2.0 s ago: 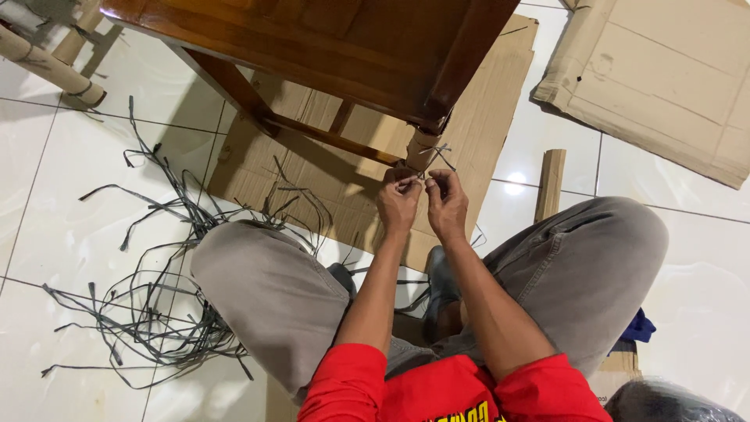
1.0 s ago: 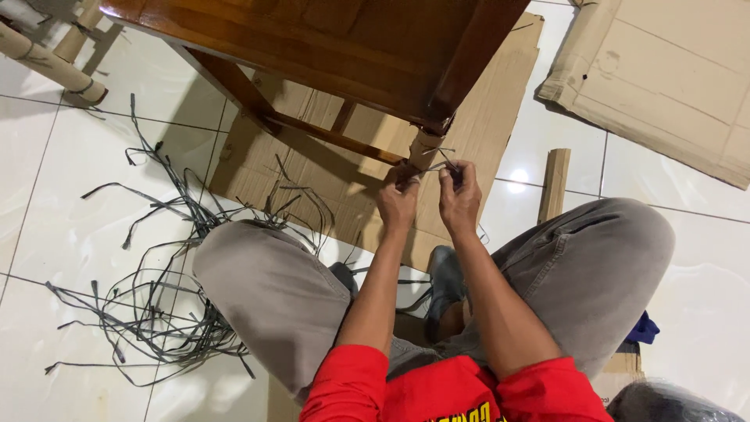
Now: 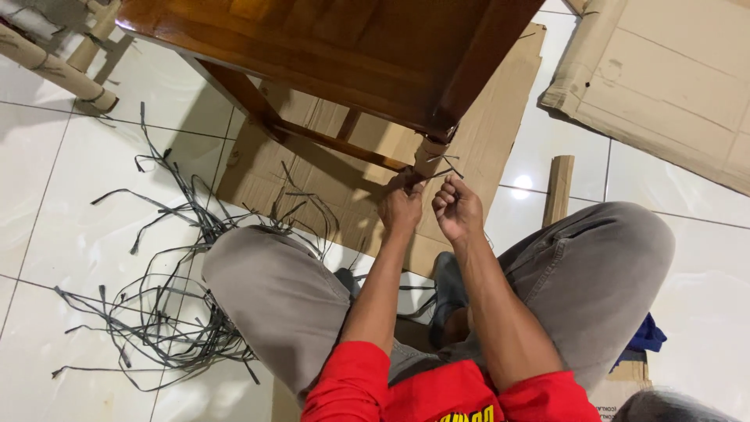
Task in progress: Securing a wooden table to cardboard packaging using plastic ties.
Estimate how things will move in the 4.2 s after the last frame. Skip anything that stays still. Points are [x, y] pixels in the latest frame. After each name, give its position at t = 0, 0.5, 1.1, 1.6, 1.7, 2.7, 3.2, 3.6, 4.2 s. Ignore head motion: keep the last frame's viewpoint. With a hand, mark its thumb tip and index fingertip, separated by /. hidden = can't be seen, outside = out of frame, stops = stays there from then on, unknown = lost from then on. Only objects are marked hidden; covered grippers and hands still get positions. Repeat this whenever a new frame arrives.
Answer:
black plastic tie: hidden hidden hidden hidden [317, 236] [405, 216] [431, 203] [421, 175] [413, 172]
left hand: [417, 189]/[407, 189] [400, 207]/[399, 203] [352, 238]/[344, 233] [342, 245]/[333, 236] [337, 234]/[333, 228] [406, 230]/[402, 221] [407, 207]/[398, 194] [400, 177]/[390, 161] [381, 164]/[383, 164]
right hand: [451, 176]/[452, 177] [463, 182]/[459, 185] [377, 217]/[374, 222] [368, 227]/[367, 231] [371, 226]/[371, 230] [408, 197]/[405, 200] [464, 189]/[461, 189] [440, 161]/[441, 162] [424, 158]/[416, 151]

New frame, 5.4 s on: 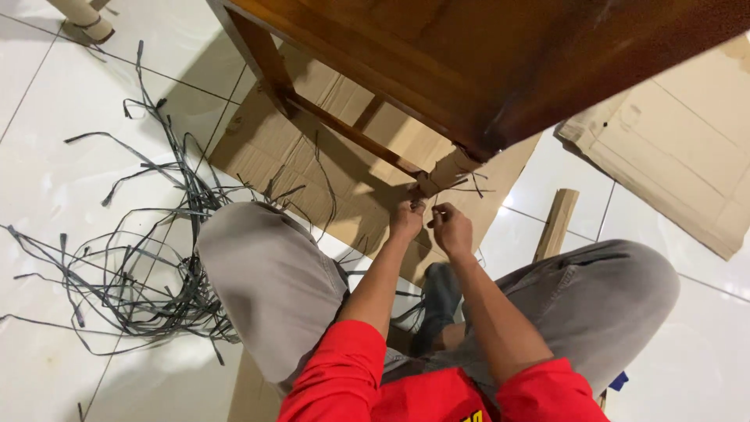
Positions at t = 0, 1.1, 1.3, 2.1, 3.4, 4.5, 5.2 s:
left hand: [420, 204]/[419, 212] [421, 226]/[421, 222] [418, 225]/[419, 222] [417, 226]/[422, 221] [429, 209]/[428, 208] [412, 202]/[401, 203] [416, 200]/[405, 206]
right hand: [435, 215]/[433, 213] [436, 229]/[433, 224] [433, 217]/[431, 213] [433, 223]/[430, 215] [433, 211]/[433, 214] [457, 196]/[461, 203] [466, 196]/[461, 197]

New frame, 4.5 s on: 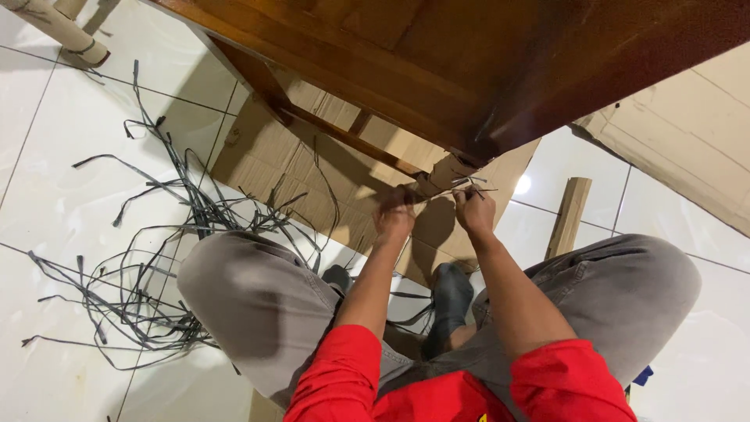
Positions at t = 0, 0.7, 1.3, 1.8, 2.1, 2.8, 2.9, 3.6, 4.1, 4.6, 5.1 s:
left hand: [411, 200]/[400, 201] [415, 198]/[405, 203] [413, 211]/[413, 211] [422, 221]/[426, 218] [426, 217]/[427, 214] [425, 207]/[418, 217] [429, 203]/[419, 217] [433, 200]/[430, 203] [429, 197]/[429, 202] [431, 199]/[428, 204] [434, 201]/[426, 205]
right hand: [456, 192]/[461, 198] [466, 191]/[460, 193] [439, 205]/[440, 200] [436, 209]/[433, 202] [435, 212]/[432, 208] [435, 207]/[434, 204] stops

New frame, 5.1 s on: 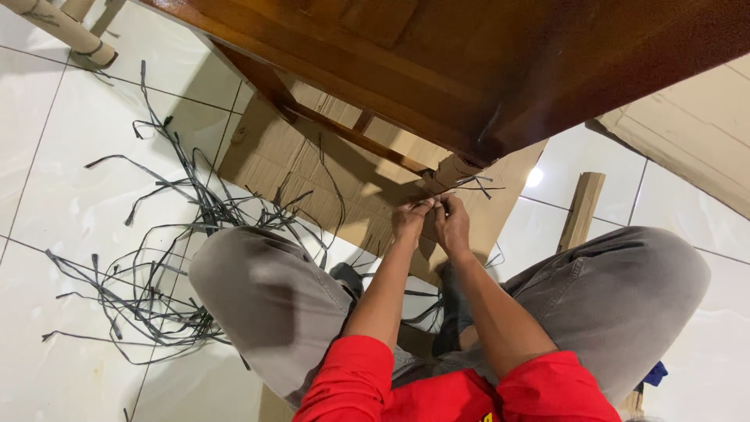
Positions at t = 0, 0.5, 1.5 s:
right hand: [436, 201]/[437, 200] [440, 200]/[440, 201] [427, 238]/[423, 238]

